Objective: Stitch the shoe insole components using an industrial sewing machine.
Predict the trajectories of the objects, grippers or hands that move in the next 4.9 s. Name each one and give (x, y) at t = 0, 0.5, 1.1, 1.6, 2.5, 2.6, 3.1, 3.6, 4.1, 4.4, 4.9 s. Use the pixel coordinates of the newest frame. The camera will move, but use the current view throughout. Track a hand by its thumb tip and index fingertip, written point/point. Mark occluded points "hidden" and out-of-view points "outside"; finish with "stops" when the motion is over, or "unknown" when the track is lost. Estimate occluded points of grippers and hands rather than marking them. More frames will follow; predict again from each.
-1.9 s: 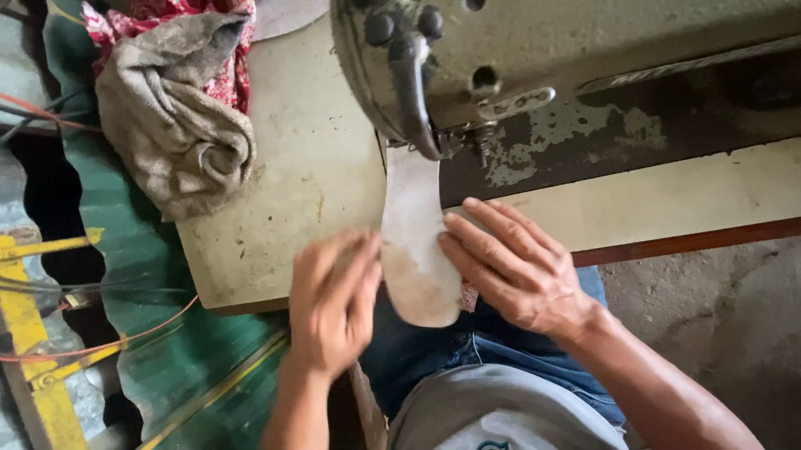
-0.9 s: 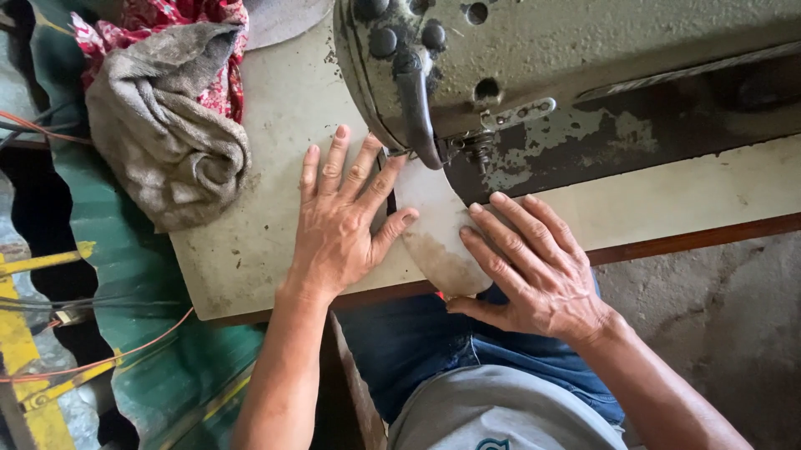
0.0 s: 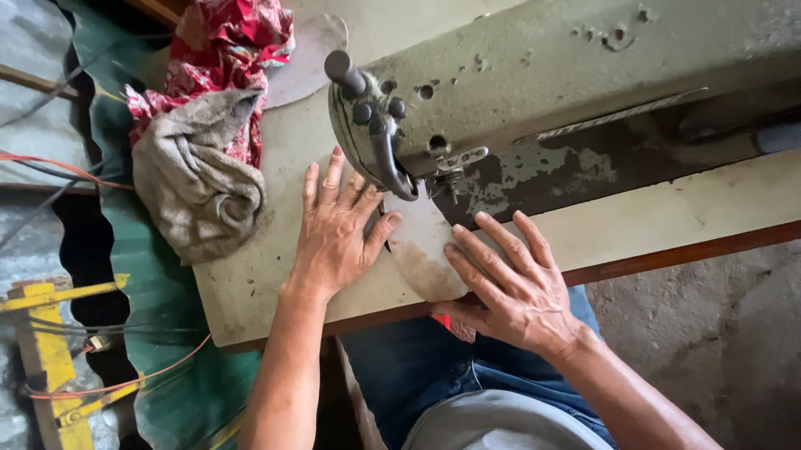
white stained shoe insole: (412, 225) (409, 219) (405, 210) (401, 205) (402, 214) (401, 214) (403, 210) (401, 207) (403, 203) (402, 202) (396, 199)
left hand: (397, 216)/(380, 190) (393, 206)/(390, 164) (385, 191)/(386, 157) (370, 173)/(383, 135) (382, 193)/(366, 186) (383, 192)/(368, 181) (387, 191)/(381, 151) (379, 183)/(380, 145) (378, 182)/(369, 153) (380, 178)/(365, 143) (377, 183)/(347, 144)
right hand: (428, 309)/(446, 250) (427, 294)/(448, 246) (427, 279)/(442, 237) (416, 270)/(431, 231) (409, 246)/(424, 212) (407, 242)/(424, 211) (404, 233)/(434, 199) (407, 235)/(431, 200) (409, 235)/(433, 196) stops

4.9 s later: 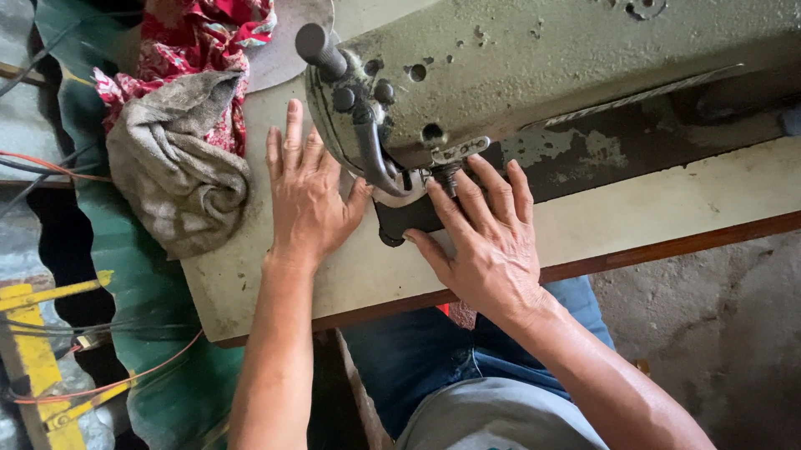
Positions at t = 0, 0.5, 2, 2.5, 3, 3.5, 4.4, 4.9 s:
white stained shoe insole: (390, 191) (382, 187) (370, 205) (377, 223) (396, 233) (400, 239) (400, 225) (400, 216)
left hand: (370, 175)/(337, 132) (366, 178)/(333, 168) (379, 250)/(365, 200) (396, 269)/(380, 232) (402, 278)/(395, 250) (399, 267)/(401, 234) (402, 249)/(394, 196) (410, 240)/(393, 183)
right hand: (407, 231)/(431, 182) (407, 228)/(429, 181) (418, 224)/(435, 179) (423, 219)/(431, 179) (438, 214)/(433, 184) (435, 211)/(433, 182) (431, 215)/(432, 181) (427, 216)/(430, 184)

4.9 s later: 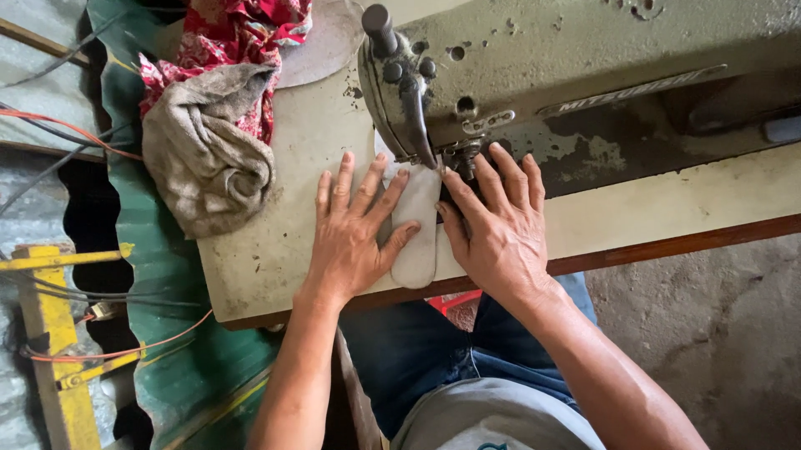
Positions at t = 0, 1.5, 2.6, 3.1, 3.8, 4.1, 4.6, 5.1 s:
white stained shoe insole: (414, 202) (417, 195) (420, 188) (419, 187) (418, 181) (420, 176) (414, 167) (334, 139)
left hand: (421, 226)/(409, 173) (400, 194)/(392, 146) (405, 175)/(378, 142) (400, 168)/(373, 118) (391, 146)/(363, 94) (391, 148)/(343, 84) (393, 137)/(364, 79) (372, 186)/(336, 164)
right hand: (439, 203)/(444, 174) (420, 257)/(442, 191) (427, 237)/(449, 182) (433, 227)/(448, 180) (428, 217)/(448, 175) (430, 218)/(454, 179) (437, 218)/(457, 173) (441, 212)/(460, 162)

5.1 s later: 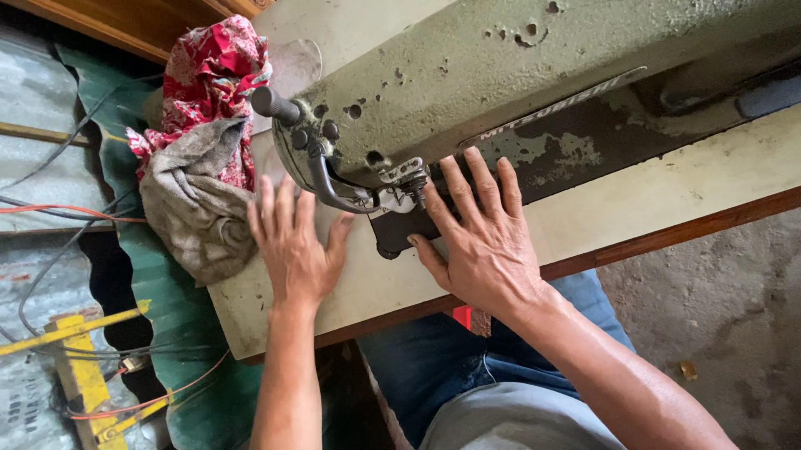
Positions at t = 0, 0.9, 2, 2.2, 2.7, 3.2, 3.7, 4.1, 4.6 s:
white stained shoe insole: (300, 181) (394, 259) (413, 230) (409, 223) (403, 224) (396, 216) (395, 213) (391, 209) (389, 204)
left hand: (347, 218)/(315, 199) (415, 326)/(422, 300) (398, 244)/(371, 196) (393, 238)/(372, 191) (375, 218)/(369, 170) (368, 205)/(367, 168) (363, 200)/(359, 169) (361, 195)/(353, 170) (367, 193)/(357, 158)
right hand: (413, 236)/(423, 184) (436, 230)/(432, 187) (445, 310)/(435, 246) (433, 311)/(431, 247) (412, 297)/(416, 243) (406, 285)/(413, 235) (409, 274)/(415, 227) (409, 266)/(415, 224) (406, 257)/(411, 215)

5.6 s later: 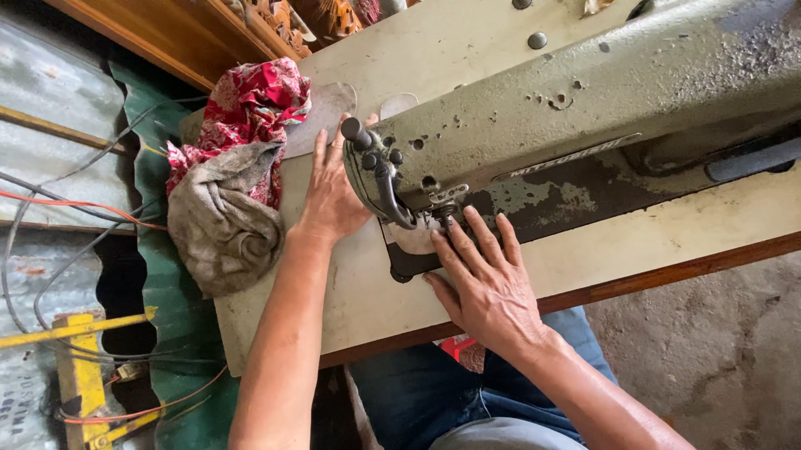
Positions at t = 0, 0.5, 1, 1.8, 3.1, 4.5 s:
white stained shoe insole: (403, 212) (400, 204) (338, 218) (428, 274) (424, 248) (420, 238)
left hand: (398, 181)/(383, 136) (386, 177)/(380, 141) (374, 248)/(348, 220) (461, 371)/(430, 309) (412, 263)/(382, 222) (384, 208)/(369, 164)

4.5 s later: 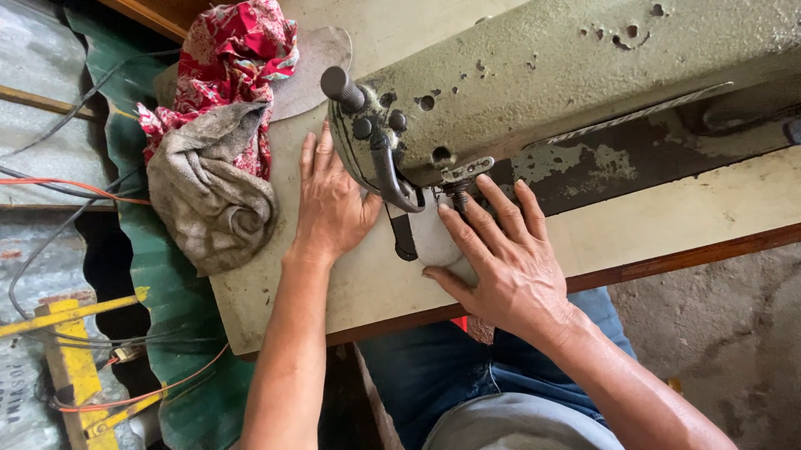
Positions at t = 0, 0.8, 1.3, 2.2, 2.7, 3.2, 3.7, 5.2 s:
white stained shoe insole: (427, 215) (425, 210) (398, 151) (390, 106) (340, 134) (358, 261) (446, 268) (439, 243)
left hand: (386, 179)/(367, 128) (390, 153)/(374, 118) (378, 129)/(302, 64) (337, 83)/(337, 38) (326, 122)/(282, 81) (338, 298)/(311, 279) (470, 344)/(415, 295) (422, 313)/(409, 280)
right hand: (426, 269)/(441, 208) (430, 249)/(442, 217) (434, 247)/(441, 213) (435, 249)/(442, 214) (434, 248)/(446, 207) (441, 246)/(446, 204) (465, 255)/(459, 219) (459, 255)/(453, 224)

